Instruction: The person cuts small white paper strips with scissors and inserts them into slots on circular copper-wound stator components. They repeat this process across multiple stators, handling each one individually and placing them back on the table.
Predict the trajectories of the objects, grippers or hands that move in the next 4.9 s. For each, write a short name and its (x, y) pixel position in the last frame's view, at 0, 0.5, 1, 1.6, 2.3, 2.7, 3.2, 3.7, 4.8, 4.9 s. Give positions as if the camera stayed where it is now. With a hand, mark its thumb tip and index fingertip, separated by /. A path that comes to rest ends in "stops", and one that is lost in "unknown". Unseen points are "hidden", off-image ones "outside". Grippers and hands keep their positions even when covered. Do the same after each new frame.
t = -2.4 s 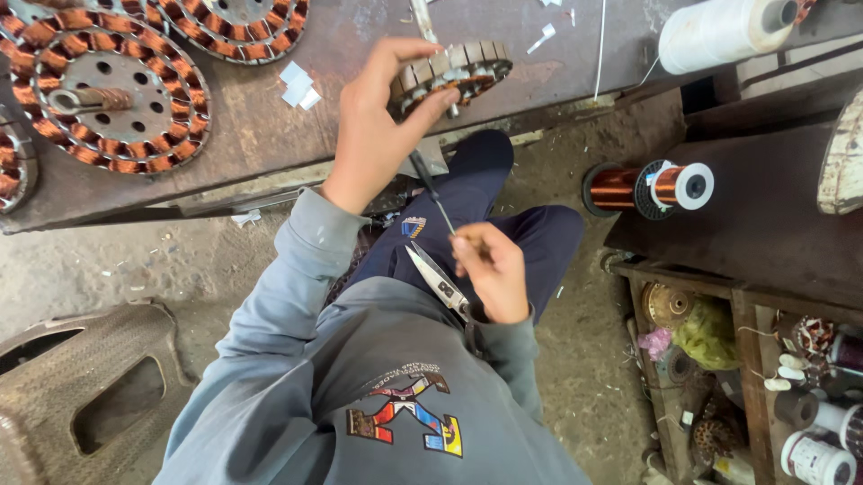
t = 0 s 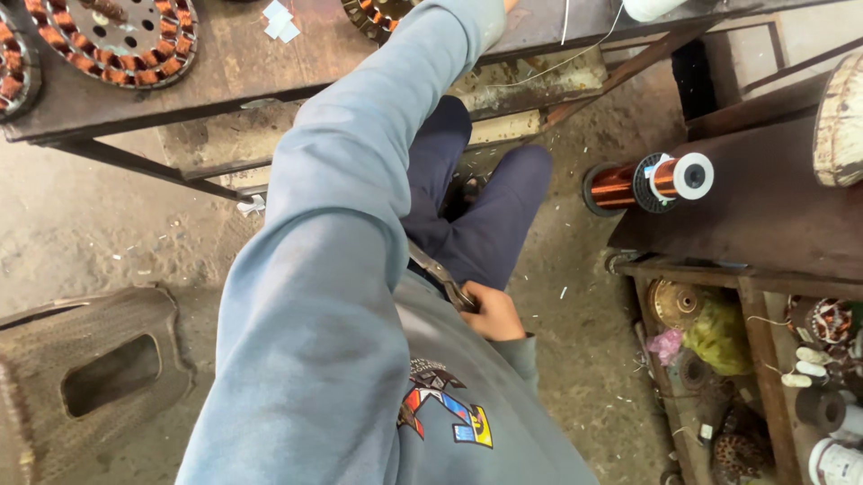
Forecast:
large metal scissors: (442, 280) (447, 260) (517, 249) (560, 256) (502, 135) (493, 118) (486, 107) (485, 117) (469, 155) (473, 152)
small white paper piece: hidden hidden hidden outside (509, 4) (502, 26) (472, 13) (466, 28) (449, 105) (450, 111)
right hand: (465, 316)/(467, 302) (463, 310)/(464, 306) (504, 283)/(497, 284) (528, 298)/(506, 286) (446, 186)/(468, 188) (425, 174)/(453, 177) (432, 181)/(453, 167) (436, 187)/(449, 178) (417, 199)/(450, 169) (423, 197)/(464, 151)

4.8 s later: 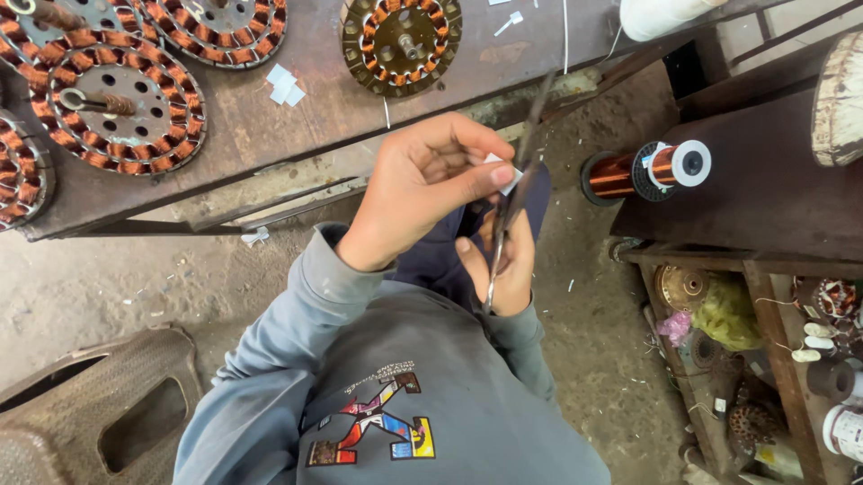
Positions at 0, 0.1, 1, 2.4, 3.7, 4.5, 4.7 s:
dark stator with inner copper winding: (402, 39) (402, 39) (402, 39) (402, 39) (402, 39) (393, 20) (398, 20)
large metal scissors: (511, 202) (515, 200) (521, 226) (434, 253) stops
small white paper piece: (504, 174) (506, 179) (526, 191) (501, 170) (406, 66) outside outside
left hand: (498, 176)/(501, 154) (503, 179)/(504, 160) (519, 184)/(523, 168) (484, 175)/(489, 164) (393, 59)/(391, 53) outside outside
right hand: (458, 241)/(487, 209) (463, 239)/(498, 192) (471, 265)/(497, 228) (501, 190)/(500, 175) (414, 83)/(419, 68) outside outside

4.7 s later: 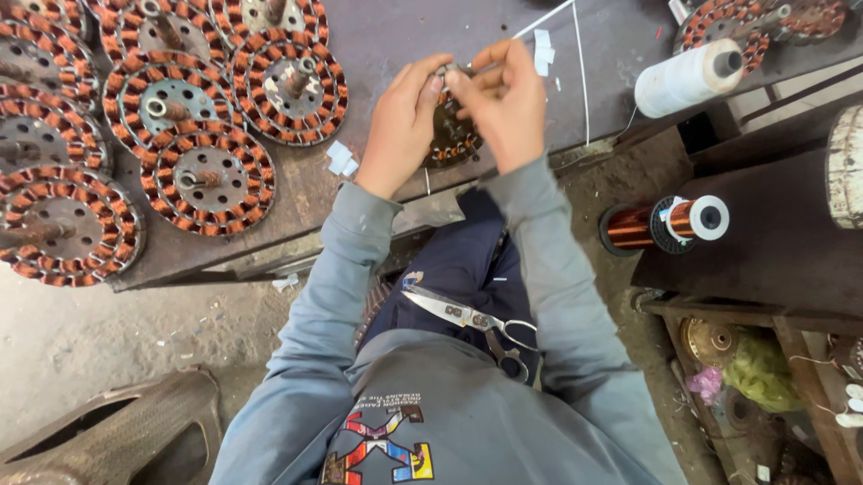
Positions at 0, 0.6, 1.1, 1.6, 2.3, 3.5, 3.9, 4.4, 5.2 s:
large metal scissors: (472, 318) (472, 318) (472, 318) (472, 318) (485, 328) (591, 288) (576, 247) (569, 237) (582, 275)
small white paper piece: (444, 77) (465, 88) hidden hidden hidden hidden hidden hidden hidden
small white paper piece: hidden hidden hidden hidden hidden (612, 194) (617, 190) (591, 185) (646, 235)
left hand: (435, 79)/(444, 56) (451, 89)/(452, 69) (456, 88)/(451, 65) (460, 83)/(453, 67) (573, 121)/(567, 80) (611, 199)/(626, 181) (606, 199)/(617, 182) (594, 199)/(597, 171) (639, 245)/(652, 220)
right hand: (452, 78)/(478, 68) (474, 95)/(489, 75) (466, 92)/(475, 72) (469, 85)/(479, 68) (518, 379)/(517, 341) (576, 322)/(545, 310) (531, 300)/(551, 276) (524, 288)/(552, 277) (543, 303)/(562, 300)

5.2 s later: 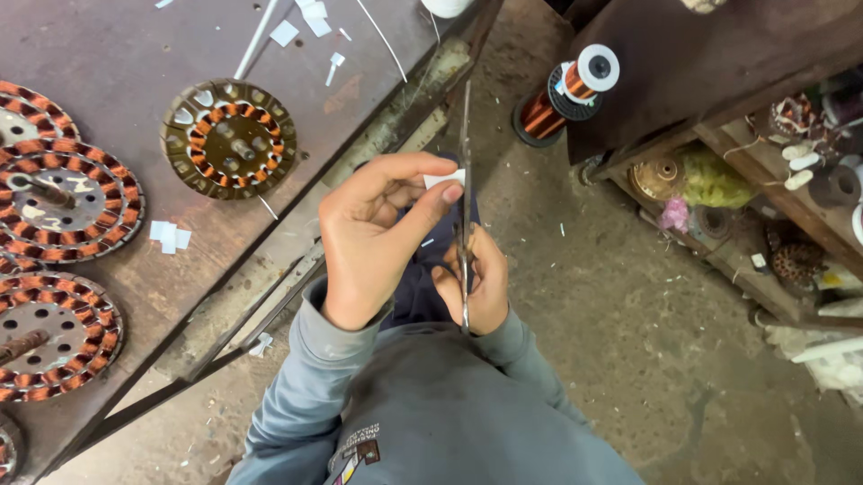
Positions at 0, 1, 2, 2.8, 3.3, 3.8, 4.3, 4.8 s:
dark stator with inner copper winding: (229, 139) (229, 139) (229, 139) (229, 139) (205, 142) (212, 151) (204, 143) (218, 139)
large metal scissors: (465, 222) (488, 244) (384, 303) stops
small white paper piece: (445, 179) (485, 202) (362, 248) (236, 227) hidden hidden hidden hidden
left hand: (445, 192)/(440, 161) (495, 215)/(489, 193) (349, 259)/(350, 249) (234, 222)/(224, 215) (193, 178)/(141, 149) (198, 178)/(145, 152) (188, 172)/(137, 144) (206, 177)/(158, 144)
right hand: (439, 272)/(452, 261) (468, 286)/(476, 280) (374, 247)/(372, 234) (243, 236)/(230, 222) (171, 149)/(173, 144) (177, 132)/(182, 124) (175, 161)/(178, 140) (208, 151)/(177, 144)

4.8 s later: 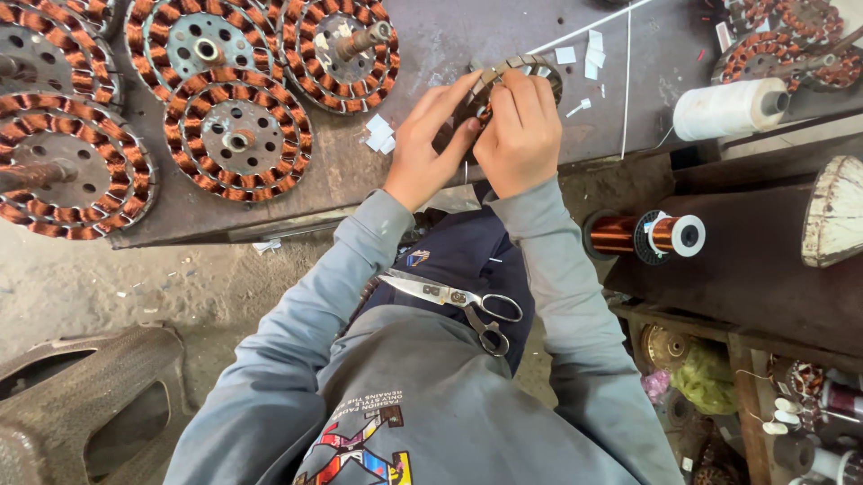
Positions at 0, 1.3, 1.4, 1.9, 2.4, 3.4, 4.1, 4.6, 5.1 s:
dark stator with inner copper winding: (499, 101) (504, 121) (511, 126) (508, 118) (509, 118) (574, 187) (582, 146) (506, 117) (526, 107)
large metal scissors: (452, 296) (452, 296) (452, 296) (456, 316) (457, 312) (460, 311) (459, 310) (458, 311) (454, 304)
left hand: (473, 123)/(473, 75) (488, 92)/(479, 81) (487, 93)/(480, 82) (479, 90)/(474, 72) (469, 92)/(468, 74) (563, 210)/(572, 176) (566, 143)/(555, 120) (534, 71)/(506, 54) (584, 57)/(587, 39)
right hand: (500, 109)/(495, 89) (503, 109)/(527, 50) (513, 149)/(553, 92) (492, 331)/(498, 318) (502, 367)/(506, 342) (479, 334)/(484, 314) (482, 331)/(486, 317) (491, 333)/(498, 322) (486, 350)/(491, 323)

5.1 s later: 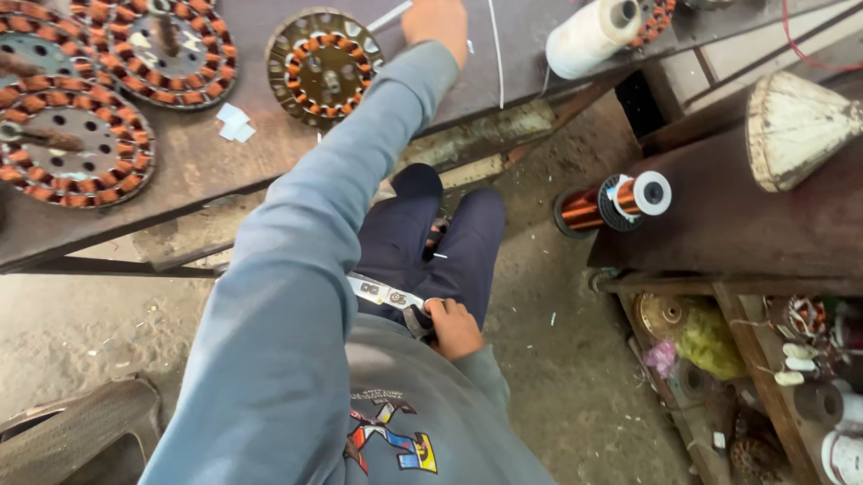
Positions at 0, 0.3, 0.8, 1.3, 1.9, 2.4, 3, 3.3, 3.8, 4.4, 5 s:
large metal scissors: (394, 298) (415, 308) (516, 299) (575, 297) (500, 262) (480, 231) (439, 211) (433, 220) (455, 237) (449, 284) (393, 321)
small white paper piece: hidden hidden hidden (557, 176) (520, 177) (485, 170) (419, 154) (414, 162) (426, 188) (405, 226) (439, 263)
left hand: (449, 29)/(449, 11) (445, 30)/(440, 19) (442, 13)/(435, 9) (563, 192)/(569, 163) (513, 186)/(520, 146) (475, 173)/(480, 143) (409, 153)/(407, 126) (395, 159)/(398, 132) (410, 195)/(410, 168) (404, 244)/(398, 220) (421, 268)/(424, 255)
right hand: (428, 338)/(429, 309) (441, 346)/(451, 328) (495, 325)/(500, 334) (529, 338)/(529, 309) (448, 319)/(469, 277) (414, 277)/(457, 245) (393, 248)/(416, 222) (390, 256)/(407, 233) (415, 278)/(430, 269) (427, 321)/(442, 323) (437, 315)/(437, 282)

